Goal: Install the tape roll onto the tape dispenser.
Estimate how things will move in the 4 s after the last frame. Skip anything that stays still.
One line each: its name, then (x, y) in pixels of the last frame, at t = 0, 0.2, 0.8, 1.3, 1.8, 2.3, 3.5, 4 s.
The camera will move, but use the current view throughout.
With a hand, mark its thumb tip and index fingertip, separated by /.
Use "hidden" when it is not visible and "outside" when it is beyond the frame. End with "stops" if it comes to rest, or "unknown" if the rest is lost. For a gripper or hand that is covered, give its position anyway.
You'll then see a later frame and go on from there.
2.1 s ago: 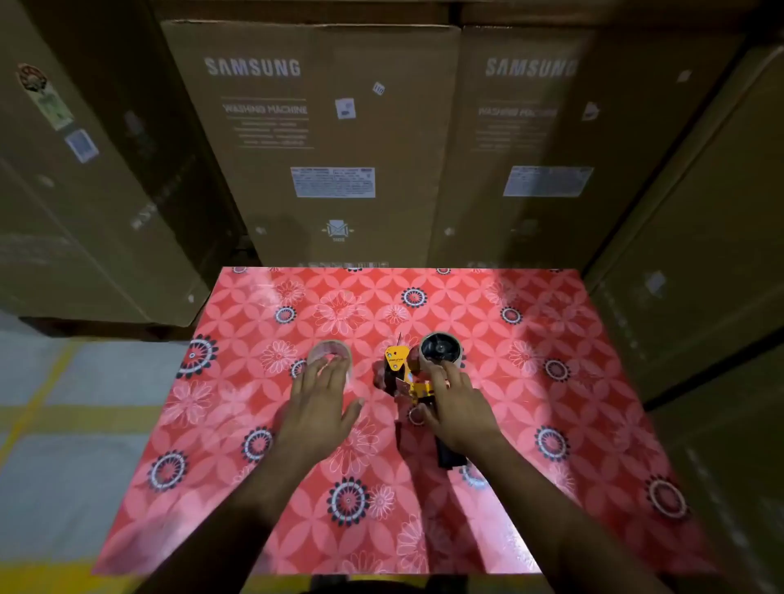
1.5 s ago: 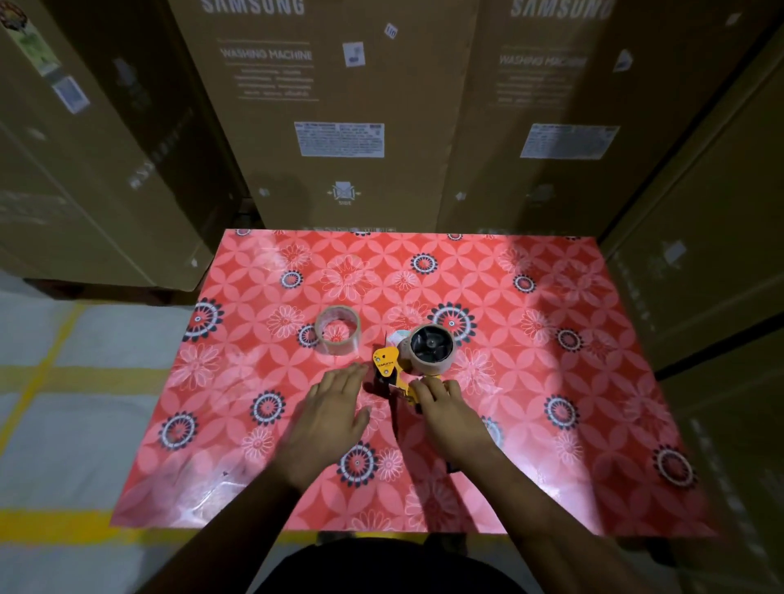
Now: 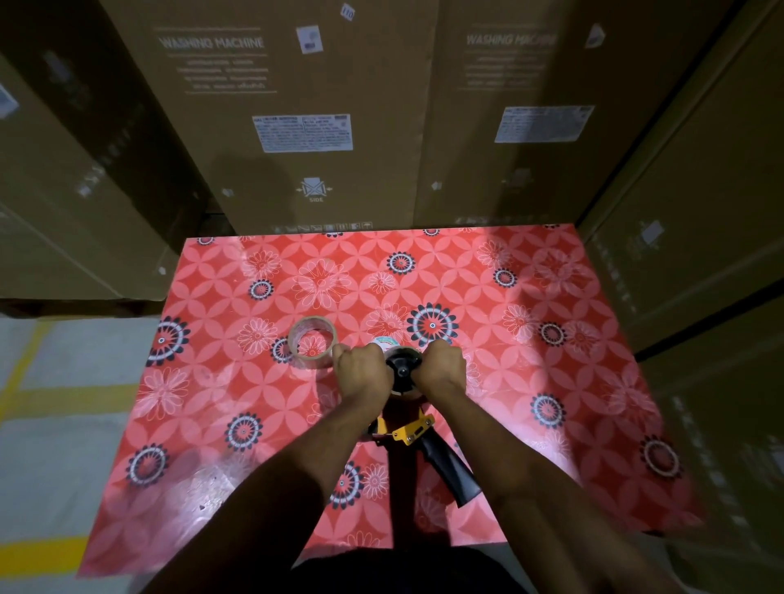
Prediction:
left hand: (381, 365)/(377, 370) (388, 366)/(372, 369) (377, 347)/(376, 362) (362, 332)/(375, 368) (371, 330)/(382, 356) (372, 333)/(385, 362) (375, 337)/(383, 363) (378, 336)/(385, 359)
right hand: (425, 374)/(428, 366) (420, 372)/(424, 365) (383, 404)/(411, 354) (393, 395)/(408, 354) (391, 397)/(408, 342) (389, 399)/(406, 343) (395, 396)/(405, 351) (398, 400)/(408, 347)

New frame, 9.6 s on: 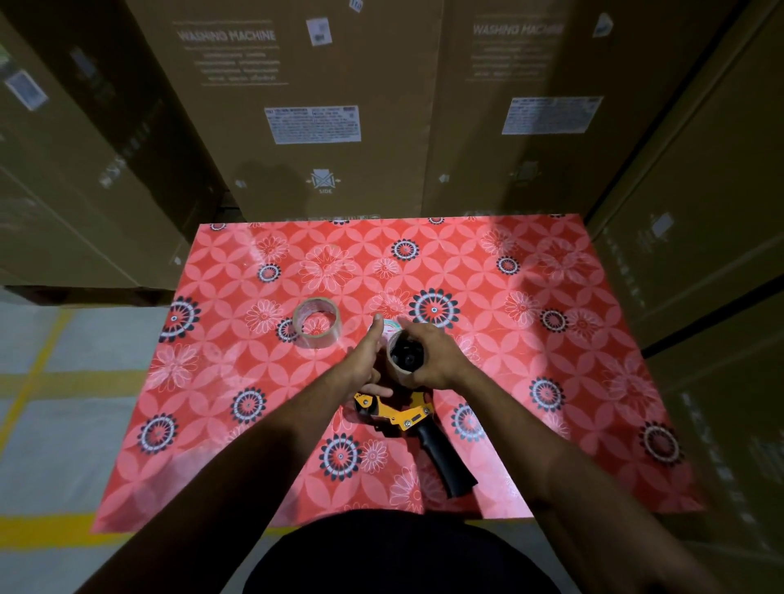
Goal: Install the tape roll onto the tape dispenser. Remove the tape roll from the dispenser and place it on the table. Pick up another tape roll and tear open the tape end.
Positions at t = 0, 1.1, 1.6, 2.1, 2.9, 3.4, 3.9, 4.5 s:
yellow and black tape dispenser: (408, 412) (408, 410) (411, 406) (414, 403) (382, 354) (379, 355) (374, 405) (374, 405)
thin clear tape roll: (408, 353) (410, 354) (421, 321) (468, 326) stops
clear tape roll: (316, 322) (316, 322) (316, 322) (316, 322) (316, 322) (317, 325) (352, 352) (365, 368)
left hand: (382, 312)/(387, 344) (381, 313)/(390, 348) (392, 326)/(383, 332) (398, 406)/(386, 375) (358, 367)/(354, 330) (317, 347)/(325, 316) (352, 353)/(329, 342) (366, 350)/(359, 333)
right hand: (398, 379)/(402, 321) (401, 384)/(422, 334) (403, 342)/(428, 294) (454, 345)/(480, 311) (374, 361)/(398, 334) (392, 358)/(396, 328) (365, 355)/(352, 339) (371, 350)/(362, 330)

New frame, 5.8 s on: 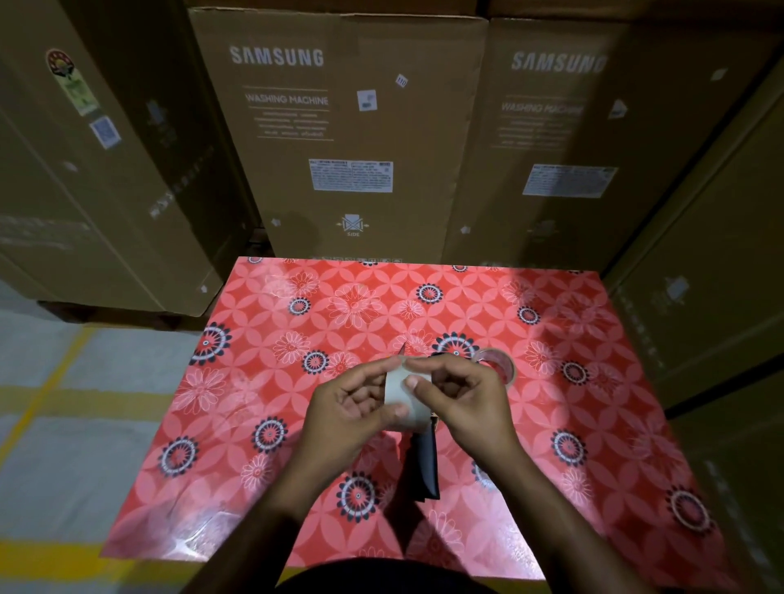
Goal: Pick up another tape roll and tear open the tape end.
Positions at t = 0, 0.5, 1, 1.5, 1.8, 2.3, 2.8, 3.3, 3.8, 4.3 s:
yellow and black tape dispenser: (425, 438) (425, 438) (425, 438) (425, 438) (425, 438) (425, 438) (425, 438) (425, 438) (425, 438) (431, 385)
clear tape roll: (408, 398) (404, 394) (407, 403) (406, 401) (403, 405) (396, 419) (400, 407) (405, 404) (424, 394) (438, 365)
left hand: (405, 409)/(397, 364) (405, 409)/(391, 359) (412, 428)/(399, 366) (392, 400)/(396, 380) (385, 387)/(389, 389) (367, 376)/(372, 384) (361, 355)/(368, 364) (340, 355)/(347, 362) (349, 383)/(354, 379) (421, 403)/(404, 341)
right hand: (410, 380)/(408, 366) (402, 399)/(401, 368) (402, 390)/(404, 375) (403, 400)/(401, 368) (395, 415)/(416, 359) (390, 419)/(385, 409) (384, 413)/(385, 404) (394, 402)/(399, 407) (412, 427)/(436, 371) (429, 397)/(443, 336)

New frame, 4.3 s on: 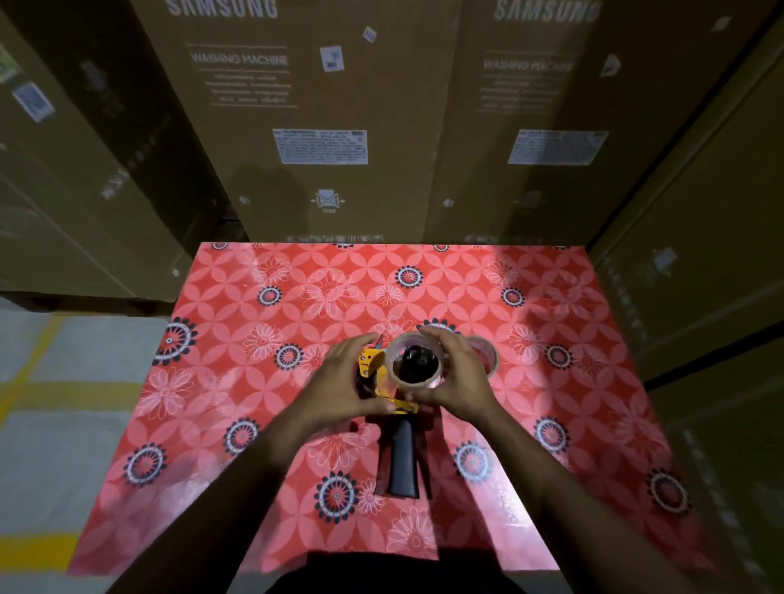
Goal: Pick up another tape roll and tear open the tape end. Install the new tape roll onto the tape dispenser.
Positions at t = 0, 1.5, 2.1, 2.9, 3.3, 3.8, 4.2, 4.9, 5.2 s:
yellow and black tape dispenser: (399, 404) (409, 386) (407, 398) (383, 416) (386, 420) (397, 412) (397, 411) (390, 416) (390, 419)
left hand: (397, 406)/(379, 338) (414, 362)/(409, 326) (405, 364)/(393, 325) (375, 410)/(362, 398) (372, 398)/(360, 411) (388, 397)/(389, 383) (390, 401)/(400, 389) (368, 410)/(357, 413) (350, 413)/(337, 418)
right hand: (406, 398)/(421, 330) (417, 369)/(432, 325) (418, 374)/(433, 334) (390, 436)/(406, 383) (393, 441)/(408, 387) (418, 463)/(412, 404) (415, 469)/(408, 408) (431, 463)/(413, 399) (436, 454)/(415, 392)

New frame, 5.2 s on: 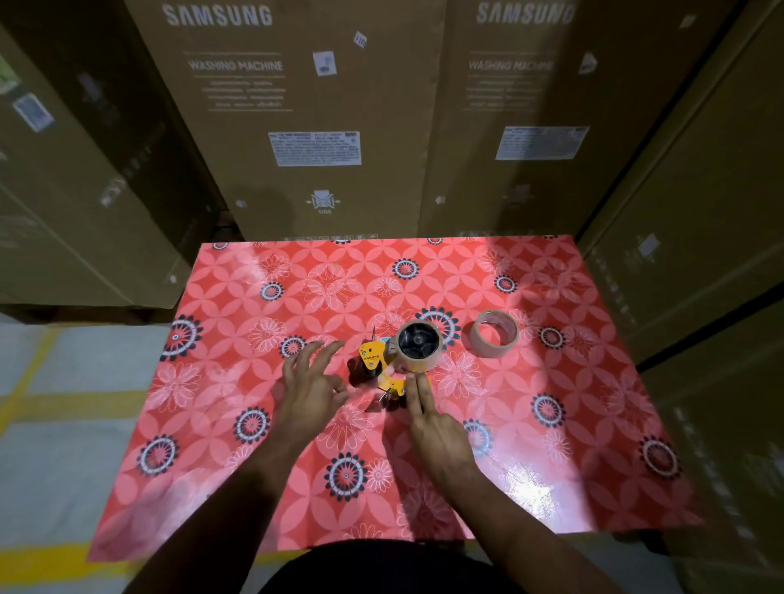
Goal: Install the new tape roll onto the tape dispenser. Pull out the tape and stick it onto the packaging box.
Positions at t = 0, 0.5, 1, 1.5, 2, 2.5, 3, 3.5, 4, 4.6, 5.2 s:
yellow and black tape dispenser: (399, 382) (400, 379) (396, 379) (393, 380) (403, 383) (410, 381) (399, 377) (392, 356) (427, 358) (425, 362) (318, 373)
clear tape roll: (418, 344) (414, 338) (414, 339) (406, 340) (407, 340) (408, 340) (405, 339) (385, 294) (431, 291) (425, 297) (295, 325)
left hand: (356, 396)/(344, 401) (329, 409)/(319, 411) (333, 413)/(322, 418) (330, 428)/(321, 425) (316, 432)/(308, 409) (314, 439)/(295, 411) (276, 481)/(252, 450) (313, 393)/(347, 414) (351, 403)/(351, 377) (327, 403)/(336, 399) (231, 397)/(231, 402)
right hand: (440, 429)/(418, 373) (434, 431)/(425, 378) (407, 422)/(410, 398) (398, 396)/(403, 393) (408, 367)/(418, 360) (432, 360)/(405, 416) (413, 361)/(389, 412) (401, 342)/(414, 389) (437, 349)/(445, 396) (433, 359)/(446, 399) (324, 370)/(356, 394)

